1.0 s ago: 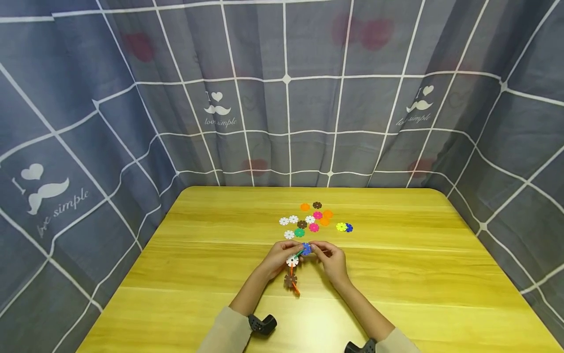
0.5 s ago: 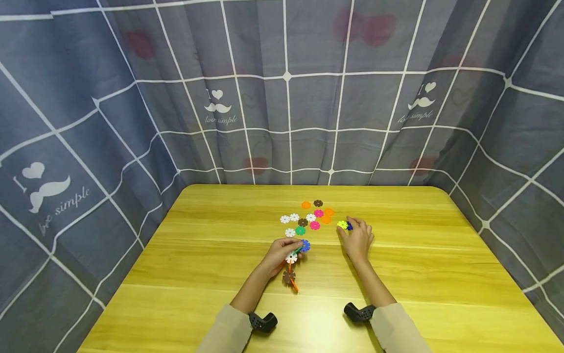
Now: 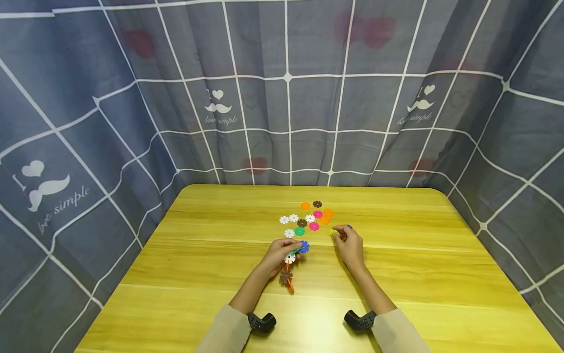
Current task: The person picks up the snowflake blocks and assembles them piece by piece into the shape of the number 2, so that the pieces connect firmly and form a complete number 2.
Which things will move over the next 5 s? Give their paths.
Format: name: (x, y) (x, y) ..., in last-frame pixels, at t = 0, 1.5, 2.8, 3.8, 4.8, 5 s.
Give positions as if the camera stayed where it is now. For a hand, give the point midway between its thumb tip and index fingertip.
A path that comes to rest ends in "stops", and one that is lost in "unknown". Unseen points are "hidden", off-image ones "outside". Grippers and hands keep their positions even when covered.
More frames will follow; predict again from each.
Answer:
yellow snowflake block: (334, 232) (310, 250) (306, 246) (308, 247) (305, 249) (304, 250)
blue snowflake block: (350, 227) (350, 227) (347, 229) (317, 250) (312, 249) (310, 250)
right hand: (332, 234) (310, 254) (341, 229) (318, 249) (312, 249) (311, 250)

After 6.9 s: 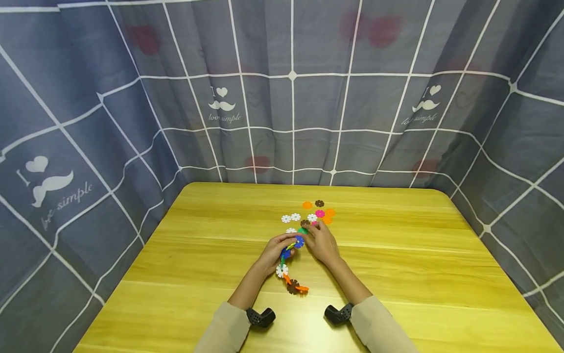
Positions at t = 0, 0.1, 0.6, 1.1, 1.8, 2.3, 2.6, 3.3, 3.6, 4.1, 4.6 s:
green snowflake block: (302, 231) (305, 233) (311, 245) (314, 247) (311, 247) (311, 246) (310, 246) (310, 246) (310, 246) (311, 246) (308, 250)
right hand: (299, 233) (301, 235) (307, 247) (313, 251) (312, 252) (311, 252) (311, 252) (311, 252) (311, 252) (310, 252) (307, 255)

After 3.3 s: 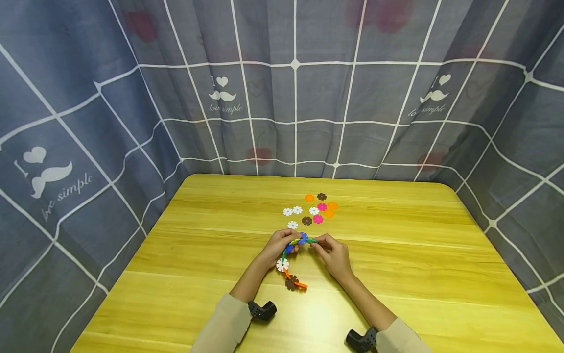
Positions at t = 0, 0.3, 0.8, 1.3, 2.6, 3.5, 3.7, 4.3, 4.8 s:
blue snowflake block: (303, 238) (303, 239) (304, 239) (302, 241) (291, 233) (292, 233) stops
brown snowflake block: (307, 221) (307, 221) (307, 221) (307, 221) (307, 221) (312, 237) (313, 239) (312, 240) (309, 241)
right hand: (312, 246) (312, 246) (311, 246) (308, 249) (307, 222) (312, 236) (313, 239) stops

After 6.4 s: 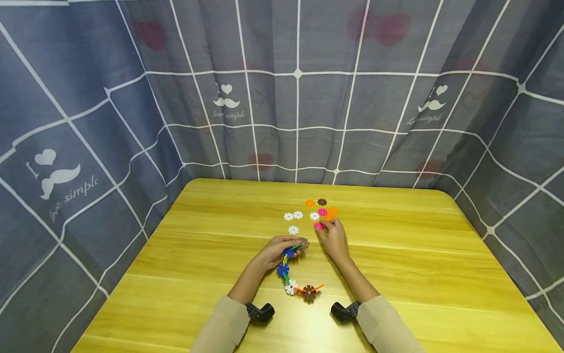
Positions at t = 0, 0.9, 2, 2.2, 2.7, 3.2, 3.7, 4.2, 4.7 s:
chain of interlocked snowflake blocks: (285, 277) (283, 278) (279, 282) (279, 282) (273, 277) stops
yellow snowflake block: (285, 261) (284, 261) (280, 265) (279, 265) (273, 264) stops
blue snowflake block: (289, 253) (290, 254) (286, 258) (285, 258) (278, 257) (278, 256) (279, 257) stops
green snowflake block: (297, 247) (297, 249) (293, 253) (292, 252) (283, 250) (284, 250) (284, 251) (285, 254) (286, 256)
pink snowflake block: (318, 227) (313, 243) (306, 246) (305, 246) (300, 240) (300, 242) (302, 243) (303, 246) (299, 253)
white snowflake block: (293, 230) (293, 230) (293, 230) (293, 230) (293, 230) (294, 229) (309, 238) (311, 244) (309, 248)
right hand: (317, 228) (313, 247) (312, 248) (312, 248) (309, 235) (291, 231) (307, 237) (311, 243) (308, 246)

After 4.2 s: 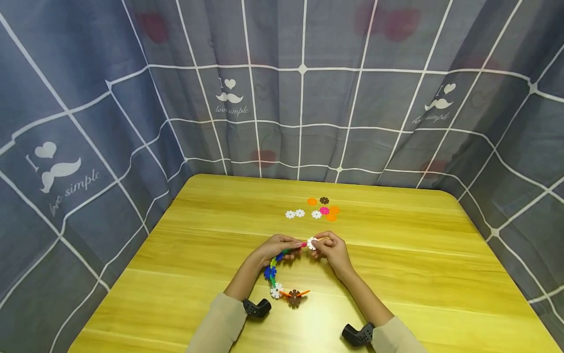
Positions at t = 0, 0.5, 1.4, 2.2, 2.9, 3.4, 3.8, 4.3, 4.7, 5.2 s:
chain of interlocked snowflake blocks: (271, 275) (268, 275) (265, 277) (265, 281) stops
yellow snowflake block: (273, 263) (272, 265) (269, 266) (268, 270) (267, 269) (268, 270) (267, 270) (268, 270) (268, 272) (265, 275)
blue snowflake block: (279, 258) (279, 260) (275, 259) (273, 263) (272, 262) (273, 262) (273, 263) (273, 263) (273, 265) (270, 267)
green snowflake block: (285, 252) (287, 255) (284, 255) (282, 257) (281, 256) (281, 256) (280, 257) (281, 257) stops
pink snowflake block: (303, 245) (300, 252) (299, 252) (296, 251) (295, 251) stops
white snowflake block: (312, 243) (309, 247) (307, 250) (304, 247) (303, 248) stops
orange snowflake block: (331, 218) (331, 218) (331, 218) (331, 218) (328, 224) (316, 240) (312, 244) stops
right hand: (312, 242) (308, 245) (307, 247) (331, 224) (328, 224) (317, 243) (315, 246) (314, 248) (312, 249) (312, 243)

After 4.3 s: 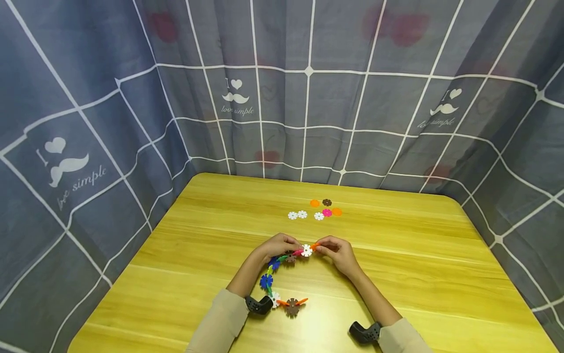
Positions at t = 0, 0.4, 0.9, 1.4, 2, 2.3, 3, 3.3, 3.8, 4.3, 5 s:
chain of interlocked snowflake blocks: (266, 281) (267, 283) (265, 285) (265, 285) (265, 286) (264, 286) (264, 286) (263, 286) (263, 287) (264, 283) (285, 234)
yellow snowflake block: (270, 271) (270, 272) (267, 275) (267, 276) (267, 276) (266, 276) (266, 277) (265, 278) (265, 279) (266, 274) (278, 235)
blue snowflake block: (275, 264) (275, 265) (272, 267) (271, 268) (269, 268) (269, 269) (269, 269) (270, 270) (270, 270) (270, 266) (285, 233)
green snowflake block: (283, 258) (283, 259) (280, 261) (279, 260) (278, 261) (278, 261) (277, 261) (277, 262) (276, 262) (278, 260) (293, 235)
brown snowflake block: (291, 259) (290, 260) (288, 261) (286, 261) (285, 262) (285, 262) (284, 263) (284, 264) (283, 265) (286, 259) (299, 239)
pink snowflake block: (298, 253) (298, 253) (294, 254) (293, 253) (291, 254) (291, 253) (291, 255) (290, 256) (290, 257) (294, 254) (306, 242)
white snowflake block: (319, 216) (319, 216) (319, 216) (319, 216) (321, 222) (320, 233) (315, 243) (314, 245) (314, 248) (317, 245) (329, 254)
left hand: (301, 251) (301, 251) (307, 249) (307, 250) (305, 249) (305, 249) (305, 250) (305, 252) (304, 253) (302, 248) (269, 246)
right hand: (316, 249) (315, 250) (314, 244) (321, 220) (318, 223) (319, 231) (314, 242) (313, 243) (312, 246) (316, 242) (329, 252)

